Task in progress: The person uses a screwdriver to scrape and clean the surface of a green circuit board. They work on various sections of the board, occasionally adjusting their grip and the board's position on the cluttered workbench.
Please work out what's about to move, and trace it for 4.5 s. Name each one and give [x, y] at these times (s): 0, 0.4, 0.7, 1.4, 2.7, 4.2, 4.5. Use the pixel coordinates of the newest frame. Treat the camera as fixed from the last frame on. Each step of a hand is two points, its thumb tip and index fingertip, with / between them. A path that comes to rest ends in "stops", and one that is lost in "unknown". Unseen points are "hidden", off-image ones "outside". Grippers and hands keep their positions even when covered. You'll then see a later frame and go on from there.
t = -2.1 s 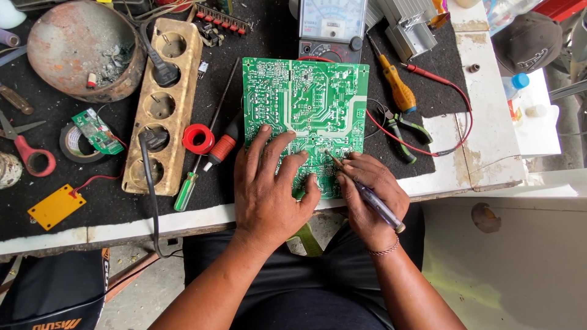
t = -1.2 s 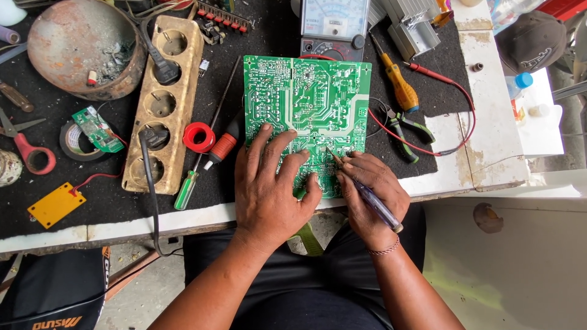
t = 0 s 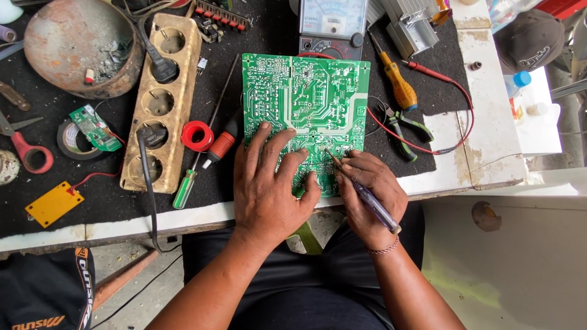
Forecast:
purple-handled screwdriver: [366, 194] [364, 195] [365, 193] [366, 193] [379, 193] [371, 181] [370, 180]
left hand: [310, 171]/[306, 154] [310, 172]/[306, 153] [310, 172]/[306, 155] [310, 172]/[306, 153] [309, 175]/[308, 145] [315, 176]/[334, 141] [315, 175]/[331, 140]
right hand: [338, 174]/[341, 168] [335, 172]/[341, 167] [336, 172]/[341, 166] [337, 171]/[342, 165] [349, 169]/[358, 155] [347, 171]/[359, 148] [346, 171]/[358, 149]

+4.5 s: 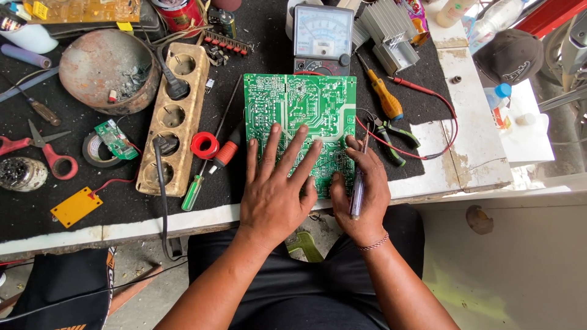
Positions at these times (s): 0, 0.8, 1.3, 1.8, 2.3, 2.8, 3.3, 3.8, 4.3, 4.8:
left hand: [310, 176]/[322, 143] [309, 177]/[321, 143] [310, 175]/[314, 143] [310, 175]/[313, 152] [309, 177]/[320, 153] [310, 177]/[324, 153] [310, 176]/[316, 153] [310, 178]/[324, 153] [310, 179]/[328, 160] [310, 175]/[317, 167]

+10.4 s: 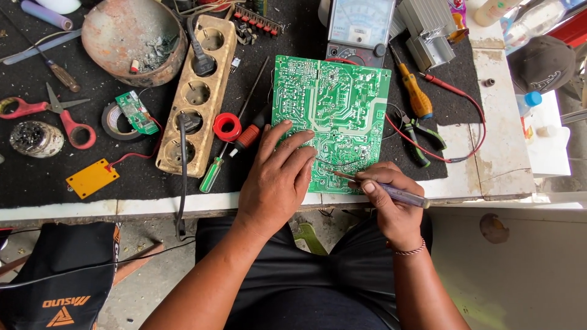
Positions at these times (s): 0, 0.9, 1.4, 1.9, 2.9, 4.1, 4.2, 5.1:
purple-handled screwdriver: [382, 188] [375, 192] [383, 190] [395, 192] [404, 191] [402, 186] [401, 185] [399, 180]
right hand: [365, 182]/[360, 179] [353, 182]/[353, 179] [362, 181]/[358, 185] [372, 181]/[365, 192] [384, 179]/[372, 193] [378, 181]/[378, 173] [377, 181]/[378, 172] [375, 175]/[378, 165]

